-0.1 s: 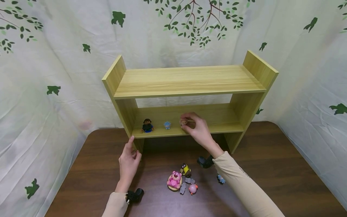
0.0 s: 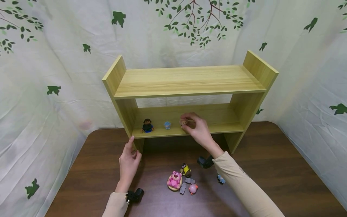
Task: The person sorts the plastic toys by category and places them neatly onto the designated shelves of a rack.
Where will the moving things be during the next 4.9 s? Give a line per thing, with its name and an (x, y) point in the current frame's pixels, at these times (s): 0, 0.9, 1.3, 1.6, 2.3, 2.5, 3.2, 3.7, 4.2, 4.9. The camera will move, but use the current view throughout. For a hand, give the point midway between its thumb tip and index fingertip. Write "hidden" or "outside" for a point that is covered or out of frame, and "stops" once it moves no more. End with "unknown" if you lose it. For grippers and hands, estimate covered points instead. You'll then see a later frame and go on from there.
right hand: (176, 122) (176, 122) (180, 122) (184, 124) (187, 134) (186, 138) (180, 156) (177, 164) (172, 171) (169, 178)

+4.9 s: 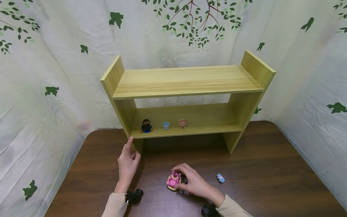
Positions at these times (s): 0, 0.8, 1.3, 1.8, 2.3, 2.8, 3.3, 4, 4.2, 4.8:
pink bear toy on round base: (173, 181) (174, 183) (175, 181) (179, 174) (186, 166) (190, 160) (193, 154) (199, 145) (200, 142) (203, 133)
right hand: (168, 178) (167, 184) (168, 179) (173, 173) (179, 164) (183, 158) (187, 152) (192, 143) (194, 140) (198, 131)

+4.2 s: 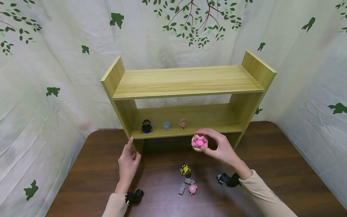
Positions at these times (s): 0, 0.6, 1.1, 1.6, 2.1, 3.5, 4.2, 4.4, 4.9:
pink bear toy on round base: (200, 142) (203, 133) (204, 128) (203, 124) (203, 122) (204, 119) stops
right hand: (193, 140) (197, 131) (198, 125) (197, 121) (198, 120) (206, 118) (206, 128) (204, 133) (199, 145)

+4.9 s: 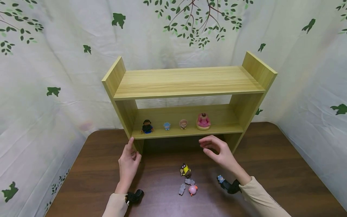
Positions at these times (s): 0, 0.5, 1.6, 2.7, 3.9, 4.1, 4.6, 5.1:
yellow minion figurine: (185, 170) (185, 170) (185, 170) (186, 169) (192, 161) (194, 160) (198, 155) (202, 153)
right hand: (197, 146) (190, 156) (182, 165) (179, 169) (186, 161) (188, 160) (192, 155) (196, 152)

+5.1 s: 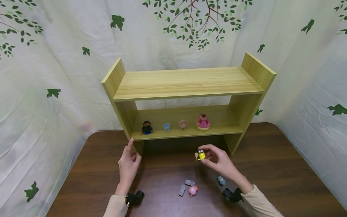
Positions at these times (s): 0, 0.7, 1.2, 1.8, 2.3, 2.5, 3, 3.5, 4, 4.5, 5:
yellow minion figurine: (201, 155) (206, 149) (210, 145) (214, 139) (218, 134) (221, 132) (224, 127) (227, 123) (227, 121) stops
right hand: (195, 154) (201, 149) (204, 145) (209, 139) (213, 134) (215, 132) (218, 127) (222, 123) (221, 121) stops

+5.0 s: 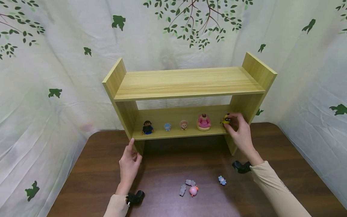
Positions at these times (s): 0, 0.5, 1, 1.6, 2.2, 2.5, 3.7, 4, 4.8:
right hand: (221, 120) (222, 121) (223, 122) (225, 123) (226, 128) (224, 132) (204, 156) (200, 163) (193, 180)

